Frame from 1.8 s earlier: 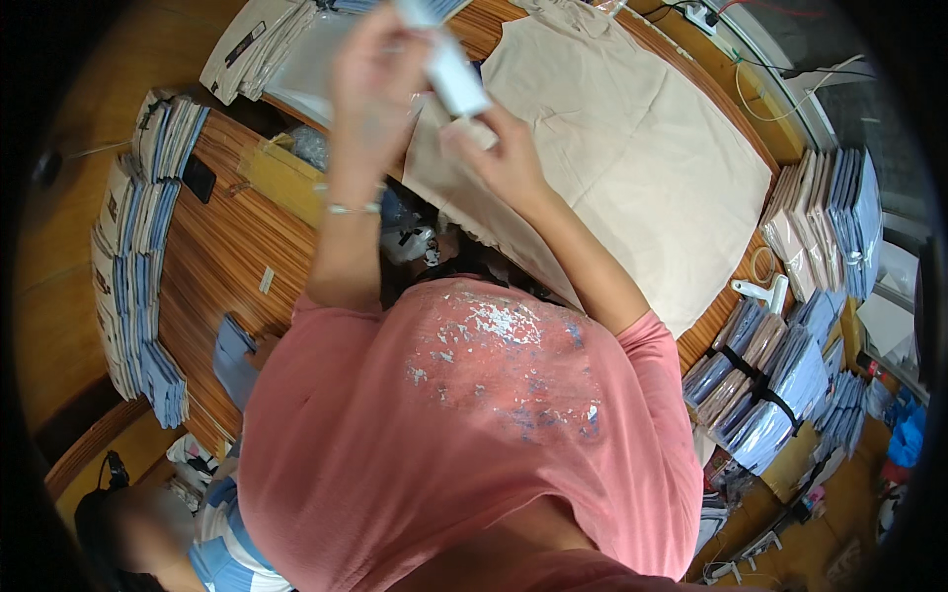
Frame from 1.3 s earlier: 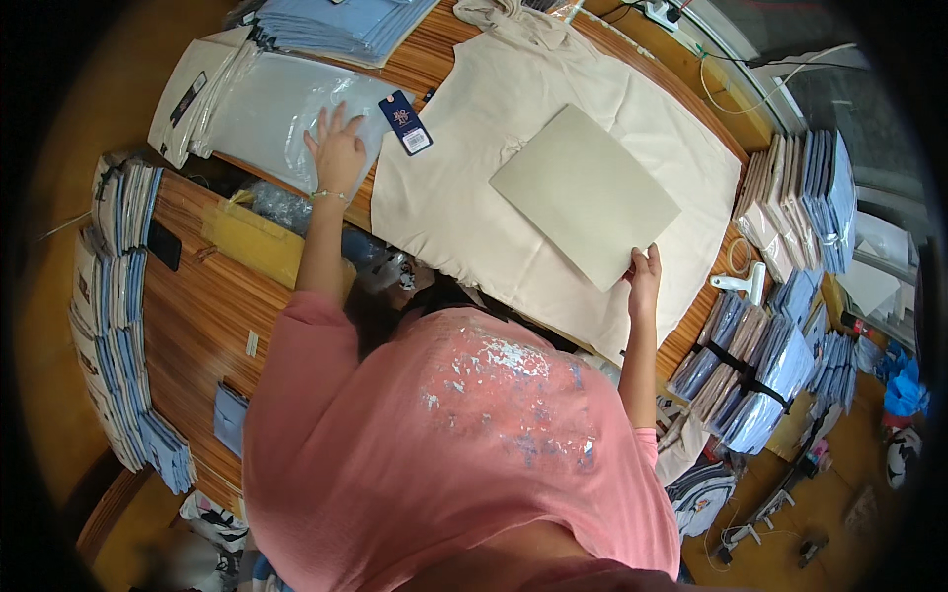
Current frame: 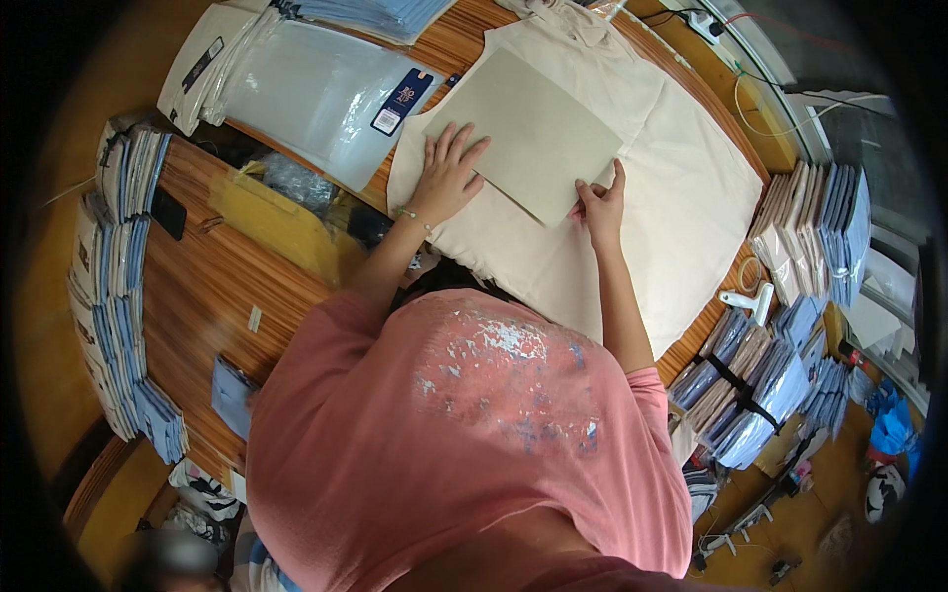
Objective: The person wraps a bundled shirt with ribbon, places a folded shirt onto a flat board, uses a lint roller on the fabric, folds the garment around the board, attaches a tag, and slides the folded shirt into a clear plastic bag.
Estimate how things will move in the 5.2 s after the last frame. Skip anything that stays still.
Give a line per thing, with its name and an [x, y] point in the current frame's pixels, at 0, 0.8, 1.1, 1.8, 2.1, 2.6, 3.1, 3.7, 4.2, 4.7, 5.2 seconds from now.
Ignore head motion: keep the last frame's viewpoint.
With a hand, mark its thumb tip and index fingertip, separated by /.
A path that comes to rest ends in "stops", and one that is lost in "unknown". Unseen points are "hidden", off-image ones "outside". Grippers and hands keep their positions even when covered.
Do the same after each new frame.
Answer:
cream shirt: [592, 185] [592, 185] [585, 195] [629, 195] [623, 180] [631, 176] [607, 201] [576, 189] [574, 195] [585, 215] [592, 216]
grey-green folding board: [523, 136] [482, 125] stops
left hand: [480, 175]/[488, 140] [454, 256]/[455, 251] [439, 235]/[454, 240] [506, 139]/[502, 109] [573, 167]/[592, 159] [568, 146]/[578, 135] [553, 191]/[561, 179] [469, 165]/[449, 134] [496, 171]/[490, 166] [473, 159]/[488, 163] [450, 166]/[462, 167]
right hand: [584, 180]/[597, 164] [653, 283]/[667, 271] [631, 372]/[647, 373] [697, 320]/[703, 310] [710, 295]/[711, 296] [710, 279]/[719, 280] [650, 314]/[682, 302] [521, 86]/[528, 74] [686, 153]/[678, 155] [611, 271]/[617, 264] [639, 278]/[653, 260]

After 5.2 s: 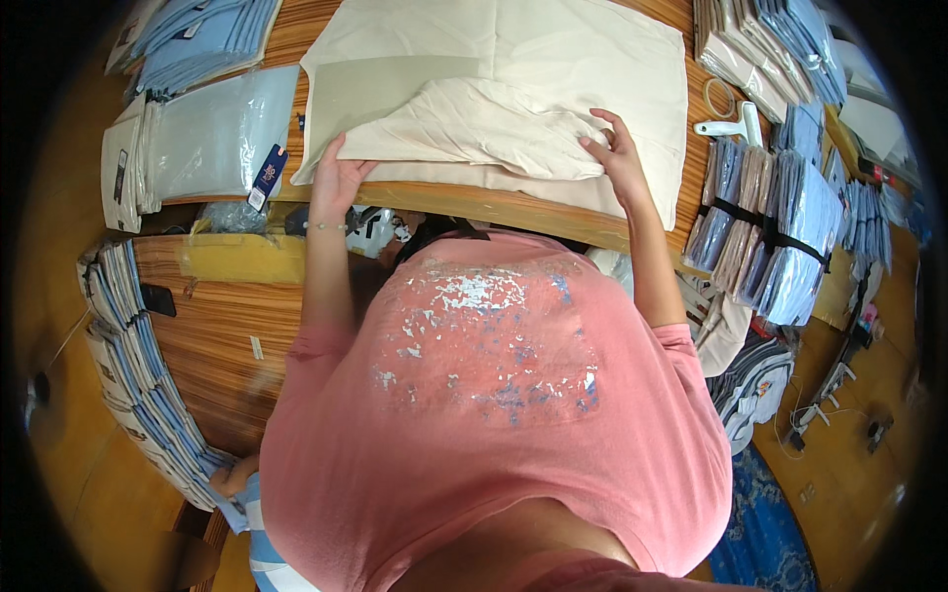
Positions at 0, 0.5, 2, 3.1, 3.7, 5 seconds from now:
cream shirt: [496, 104] [498, 102] [527, 130] [455, 128] [477, 131] [481, 133]
left hand: [340, 134]/[357, 129] [305, 174]/[294, 169] [436, 149]/[440, 123] [404, 74]/[412, 88] [342, 94]/[334, 80] [559, 142]/[538, 105]
right hand: [581, 141]/[589, 118] [578, 152]/[593, 124] [687, 206]/[680, 189] [380, 253]/[359, 233] [607, 107]/[606, 109] [624, 139]/[619, 117]

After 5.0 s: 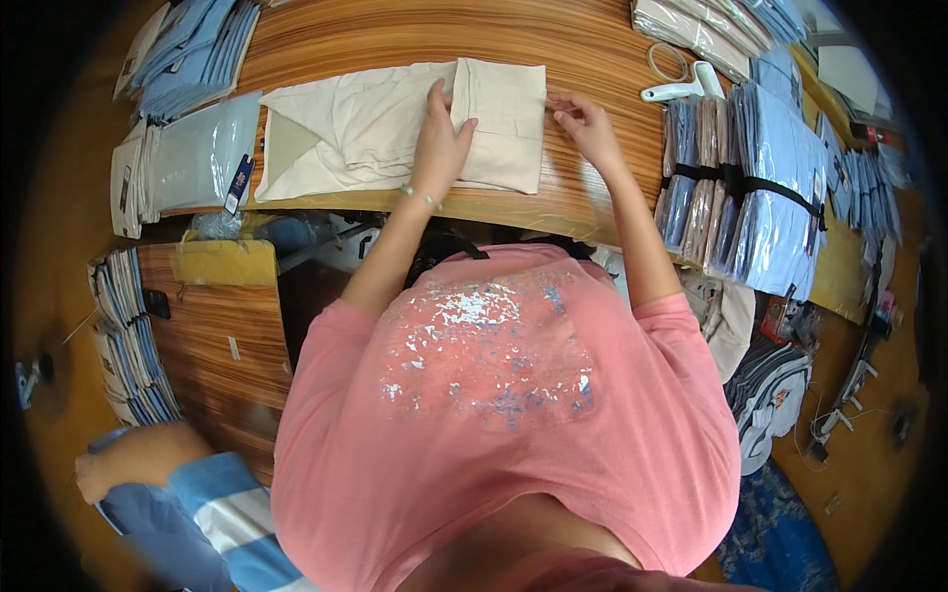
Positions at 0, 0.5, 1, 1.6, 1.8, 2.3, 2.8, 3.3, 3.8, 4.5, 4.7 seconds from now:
cream shirt: [407, 130] [406, 139] [454, 140] [450, 136] [452, 134] [451, 132] [441, 127] [444, 75] [464, 137] stops
navy hang tags: [239, 184] [239, 184] [239, 184] [239, 184] [239, 184] [239, 184] [239, 184] [443, 26] [463, 117] stops
left hand: [484, 128]/[458, 95] [506, 203]/[501, 171] [359, 124]/[365, 117] [363, 128]/[358, 128] [362, 126]/[361, 128] [348, 116]/[353, 121] [352, 109]/[335, 109] [343, 105]/[323, 84] [383, 153]/[382, 155] [388, 199]/[390, 184] [390, 194]/[391, 187]
right hand: [558, 117]/[550, 95] [562, 113]/[556, 105] [469, 66]/[478, 59] [454, 50]/[451, 53] [458, 52]/[453, 48] [448, 49]/[447, 40] [445, 48]/[454, 38] [561, 106]/[553, 96] [528, 185]/[536, 182] [509, 215]/[523, 209] [503, 223]/[519, 218]

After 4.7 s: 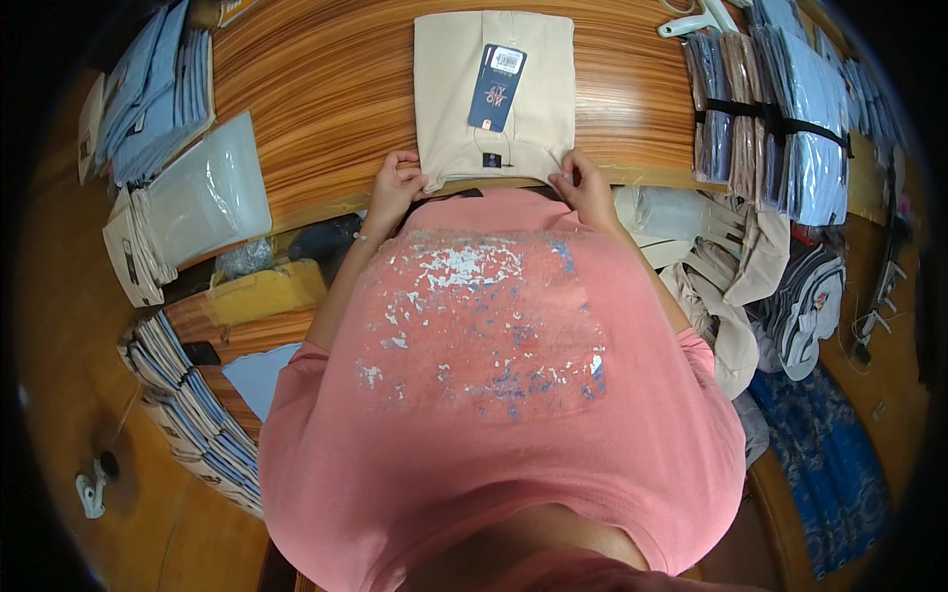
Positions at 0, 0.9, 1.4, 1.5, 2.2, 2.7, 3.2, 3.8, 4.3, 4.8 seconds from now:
small thread snips: hidden hidden [644, 38] [645, 41] [637, 79] [542, 128] [534, 127] [555, 115] [658, 51] [651, 37]
left hand: [428, 176]/[426, 168] [529, 168]/[528, 164] [533, 158]/[531, 149] [537, 154]/[535, 145] [526, 137]/[530, 130] [520, 118]/[518, 114] [521, 117]/[518, 110] [517, 109]/[510, 105] [478, 194]/[473, 180] [485, 197]/[476, 186]
right hand: [552, 181]/[568, 174] [635, 33]/[664, 23] [637, 42]/[651, 30] [645, 48]/[659, 31] [637, 89]/[647, 75] [546, 135]/[561, 124] [528, 129]/[545, 117] [550, 120]/[560, 113] [655, 75]/[669, 69] [635, 38]/[651, 22]

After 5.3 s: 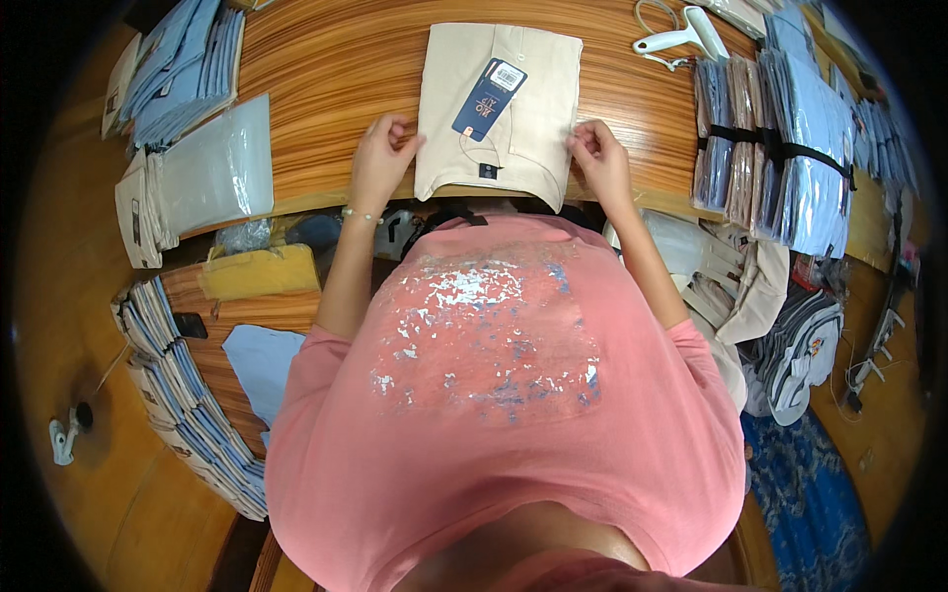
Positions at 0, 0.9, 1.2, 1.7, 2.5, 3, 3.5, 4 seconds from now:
navy hang tags: [489, 99] [483, 73] [492, 66] [502, 89] stops
small thread snips: [678, 62] [678, 62] [641, 72] [567, 91] [528, 82] [527, 79] [594, 71] [622, 70]
left hand: [425, 137]/[411, 127] [508, 124]/[502, 97] [510, 103]/[503, 95] [495, 95]/[489, 96] [494, 92]/[487, 96] [493, 91]/[487, 94] [445, 134]/[435, 140] [525, 53]/[503, 46]
right hand: [568, 139]/[572, 133] [620, 70]/[638, 54] [627, 80]/[644, 72] [560, 102]/[569, 91] [525, 92]/[540, 85] [525, 89]/[539, 81] [577, 76]/[591, 63] [610, 81]/[621, 57]

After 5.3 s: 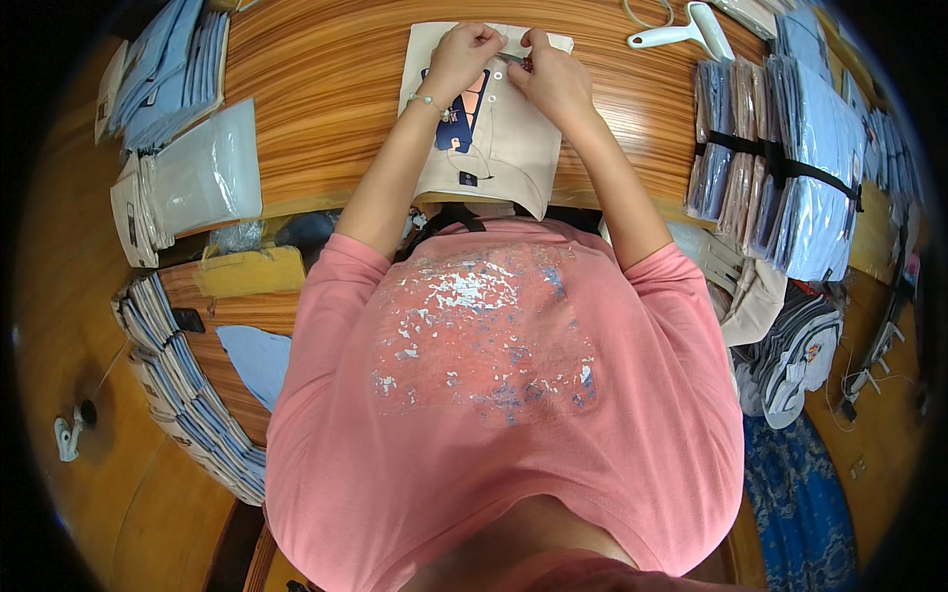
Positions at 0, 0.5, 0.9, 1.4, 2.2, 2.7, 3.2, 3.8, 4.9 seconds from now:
navy hang tags: [461, 114] [461, 114] [461, 114] [461, 114] [461, 114] [461, 114] [461, 114] [461, 114] [420, 129]
small thread snips: [514, 61] [640, 77] [662, 73] [664, 69] [671, 55] stops
left hand: [506, 40]/[494, 45] [456, 153]/[470, 149] [473, 87]/[495, 71] [479, 73]/[500, 54] [467, 157]/[463, 152] [469, 154]/[465, 147] [474, 154]/[472, 148] [475, 156]/[470, 146] [462, 133]/[461, 109]
right hand: [512, 66]/[529, 46] [620, 77]/[637, 67] [646, 68]/[663, 60] [653, 64]/[672, 53] [508, 157]/[511, 150] [508, 151]/[511, 148] [498, 154]/[502, 149] [498, 156]/[501, 150] [473, 133]/[471, 125]

